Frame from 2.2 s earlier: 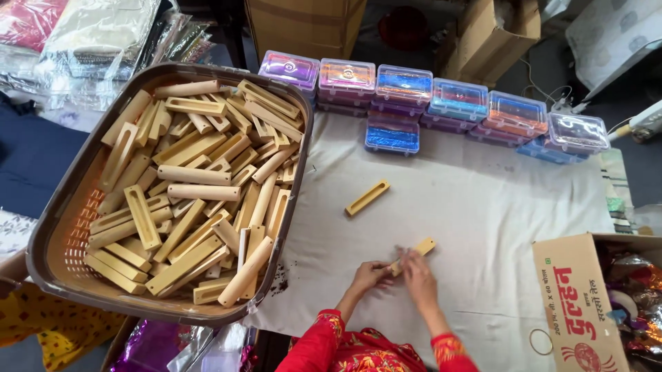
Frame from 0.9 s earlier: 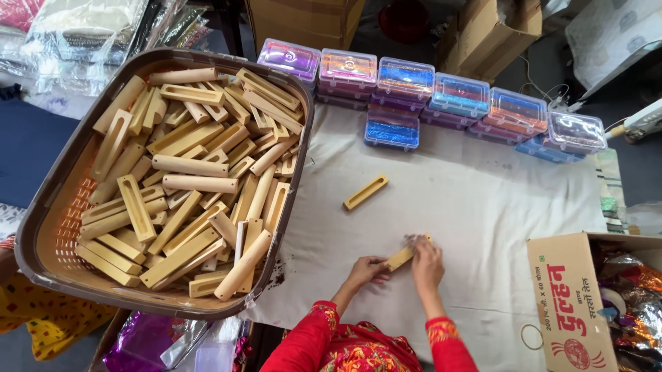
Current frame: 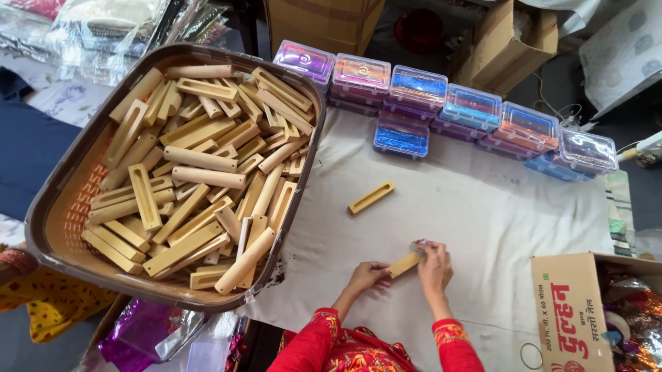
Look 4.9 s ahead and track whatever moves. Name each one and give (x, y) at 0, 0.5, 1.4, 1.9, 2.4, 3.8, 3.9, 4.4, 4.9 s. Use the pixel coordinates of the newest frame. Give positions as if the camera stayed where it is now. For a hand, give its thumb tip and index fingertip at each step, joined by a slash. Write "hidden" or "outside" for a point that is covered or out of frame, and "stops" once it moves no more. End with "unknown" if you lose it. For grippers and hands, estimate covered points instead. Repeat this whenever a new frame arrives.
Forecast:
small crumpled patterned cloth: (420, 247) (419, 251) (428, 244) (412, 256) (395, 266) (397, 273) (414, 257) (397, 270) (446, 274)
right hand: (423, 256)/(419, 246) (422, 256)/(416, 249) (434, 248)/(429, 241) (416, 265)/(410, 256) (405, 281)/(399, 265) (409, 281)/(403, 265) (420, 267)/(414, 253) (407, 281)/(400, 267) (448, 282)/(448, 269)

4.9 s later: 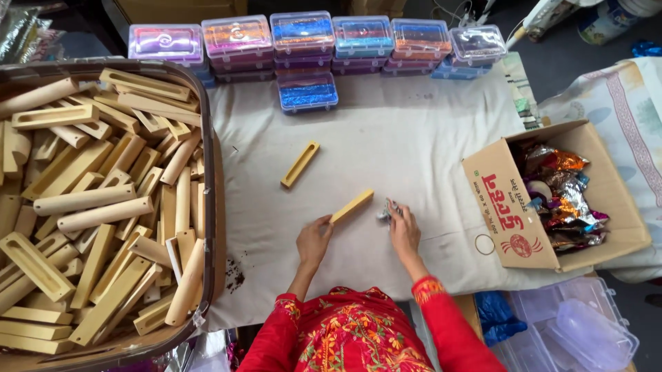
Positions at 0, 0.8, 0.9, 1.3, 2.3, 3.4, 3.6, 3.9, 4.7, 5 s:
slotted wooden block: (351, 207) (354, 215) (354, 213) (354, 216) (363, 217) (366, 214) (366, 214) (362, 212) stops
small crumpled patterned cloth: (388, 211) (347, 225) (354, 215) (362, 217) (378, 215) (362, 240) (386, 223) (385, 233) (366, 198) (343, 228)
left hand: (333, 229)/(333, 221) (337, 236)/(331, 229) (337, 235)/(330, 230) (339, 238)/(333, 229) (348, 237)/(342, 230) (350, 235)/(347, 226) (350, 234)/(346, 226) (346, 232)/(343, 224) stops
right hand: (392, 218)/(388, 205) (355, 234)/(346, 224) (362, 226)/(354, 217) (364, 232)/(360, 215) (379, 209)/(383, 202) (359, 227)/(363, 221) (391, 219)/(392, 211) (386, 240)/(396, 223) (379, 204)/(368, 191) (361, 229)/(349, 217)

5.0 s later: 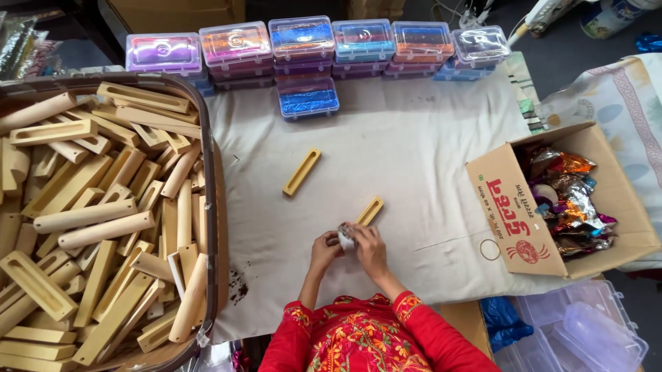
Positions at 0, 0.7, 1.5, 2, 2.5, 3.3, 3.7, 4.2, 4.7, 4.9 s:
small crumpled patterned cloth: (346, 237) (393, 224) (372, 214) (361, 237) (373, 235) (374, 200) (351, 224) (351, 229) (358, 217) (349, 228)
left hand: (345, 241)/(344, 233) (332, 239)/(337, 231) (344, 240)/(338, 237) (348, 243)/(339, 237) (333, 235)/(328, 221) (343, 239)/(338, 227) stops
right hand: (364, 237)/(352, 226) (394, 240)/(396, 230) (381, 221)/(370, 207) (369, 248)/(360, 239) (377, 247)/(373, 231) (378, 217)/(367, 203) (363, 240)/(350, 227) (365, 245)/(350, 230) (366, 235)/(355, 223) (363, 244)/(348, 229)

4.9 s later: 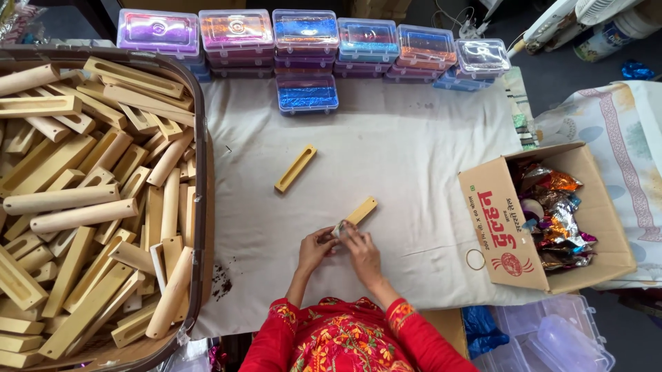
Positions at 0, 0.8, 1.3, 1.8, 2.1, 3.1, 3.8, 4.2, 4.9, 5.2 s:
slotted wooden block: (355, 217) (353, 221) (355, 219) (355, 220) (356, 219) (353, 227) (352, 222) (359, 226) (357, 227) (359, 232)
small crumpled patterned cloth: (343, 229) (356, 218) (343, 232) (364, 215) (360, 215) (337, 237) (358, 223) (347, 239) (375, 224) (374, 230)
right hand: (356, 246)/(342, 231) (367, 235)/(353, 221) (353, 248)/(341, 235) (368, 232)/(358, 219) (369, 234)/(356, 222) (353, 248)/(343, 231) (369, 233)/(353, 217) (359, 255)/(342, 235) (382, 231)/(379, 213) (376, 240)/(371, 222)

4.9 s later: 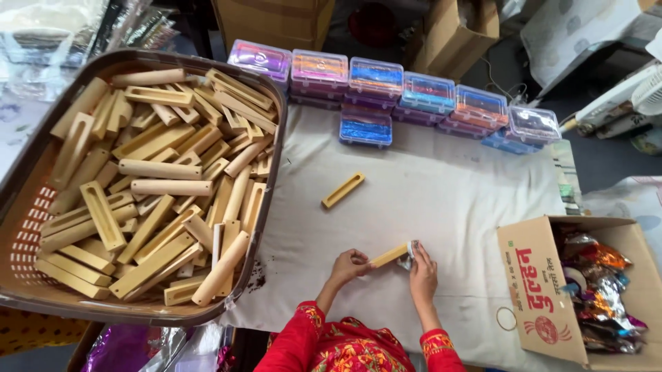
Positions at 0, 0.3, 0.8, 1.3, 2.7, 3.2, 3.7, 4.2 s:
small crumpled patterned cloth: (409, 254) (406, 259) (398, 257) (406, 255) (403, 257) (409, 251) (381, 258) (402, 243)
right hand: (414, 262)/(413, 244) (407, 270)/(405, 250) (407, 269)/(404, 244) (412, 267)/(407, 245) (409, 269)/(401, 250) (410, 270)/(403, 248) (386, 276)/(379, 253) (405, 256)/(401, 234)

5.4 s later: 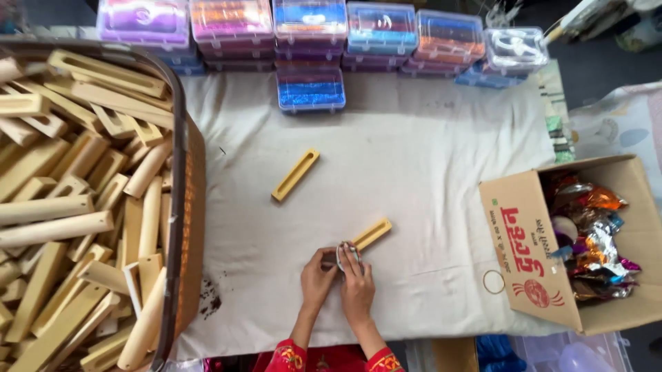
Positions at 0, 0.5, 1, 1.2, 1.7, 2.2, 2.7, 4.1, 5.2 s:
slotted wooden block: (365, 239) (366, 252) (364, 254) (371, 254) (360, 236) (357, 235) (362, 241) stops
small crumpled patterned cloth: (346, 254) (358, 257) (368, 253) (350, 268) (355, 255) (361, 239) (381, 237) (350, 259) (349, 253)
left hand: (339, 267)/(335, 252) (343, 264)/(337, 253) (345, 272)/(341, 259) (346, 271)/(341, 260) (335, 256)/(340, 256) (333, 250)/(335, 242) (347, 263)/(347, 255) (340, 250)/(343, 255) (339, 249)/(343, 251)
right hand: (351, 271)/(344, 248) (365, 266)/(357, 245) (372, 255)/(369, 246) (353, 270)/(353, 257) (367, 263)/(359, 243) (366, 257)/(360, 231) (381, 248)/(381, 226) (359, 266)/(354, 254) (361, 269)/(346, 247)

